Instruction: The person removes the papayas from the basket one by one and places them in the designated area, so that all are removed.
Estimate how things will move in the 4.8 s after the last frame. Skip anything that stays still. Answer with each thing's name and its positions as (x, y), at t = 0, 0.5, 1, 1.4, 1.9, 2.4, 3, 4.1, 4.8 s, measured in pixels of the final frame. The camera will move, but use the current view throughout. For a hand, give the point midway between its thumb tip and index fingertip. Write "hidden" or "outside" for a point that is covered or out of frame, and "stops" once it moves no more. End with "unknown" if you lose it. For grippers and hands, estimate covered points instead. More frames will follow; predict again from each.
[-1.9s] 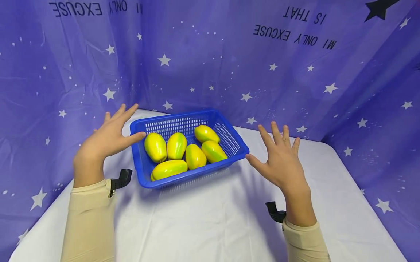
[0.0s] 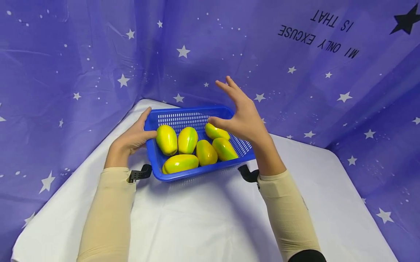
yellow-green papaya: (167, 140) (167, 140) (167, 140) (167, 140) (168, 142) (168, 142) (169, 127) (204, 100) (240, 107)
right hand: (211, 100) (178, 95) (164, 113) (161, 128) (157, 139) (161, 139) (166, 123) (205, 95) (244, 103)

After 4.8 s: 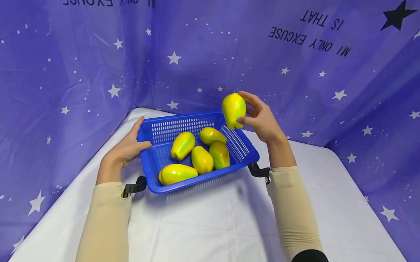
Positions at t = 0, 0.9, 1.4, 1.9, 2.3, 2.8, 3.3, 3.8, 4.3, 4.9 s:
yellow-green papaya: (234, 111) (267, 127) (269, 134) (270, 135) (271, 139) (270, 146) (268, 151) stops
right hand: (237, 107) (270, 124) (272, 131) (272, 133) (272, 137) (271, 144) (269, 148) stops

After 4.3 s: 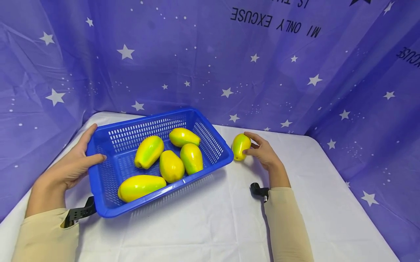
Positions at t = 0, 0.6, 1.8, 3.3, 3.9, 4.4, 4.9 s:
right hand: (243, 143) (245, 142) (263, 111) (141, 114) (136, 146) (133, 154) (133, 153)

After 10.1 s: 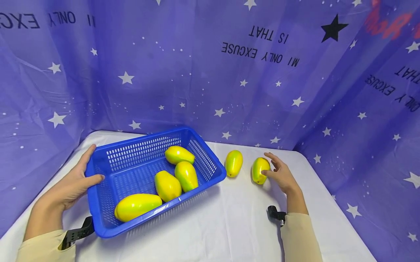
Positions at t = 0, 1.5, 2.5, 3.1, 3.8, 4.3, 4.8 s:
yellow papaya: (168, 186) (168, 186) (168, 186) (167, 185) (162, 175) (162, 169) (156, 169)
right hand: (264, 163) (251, 140) (158, 130) (150, 174) (146, 167) (144, 159) (143, 161)

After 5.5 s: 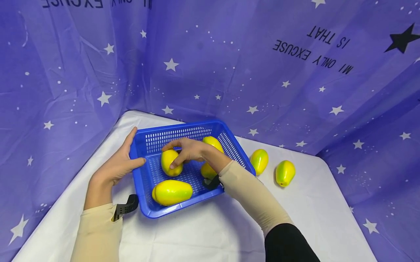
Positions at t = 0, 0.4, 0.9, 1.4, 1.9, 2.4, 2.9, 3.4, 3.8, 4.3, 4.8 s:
yellow papaya: (171, 162) (172, 162) (172, 151) (191, 136) (214, 136) (237, 136) (262, 141) (287, 150) (305, 158) (316, 169) (315, 181)
right hand: (164, 160) (166, 161) (169, 150) (189, 136) (213, 135) (238, 136) (263, 141) (288, 149) (308, 158) (319, 169) (316, 179)

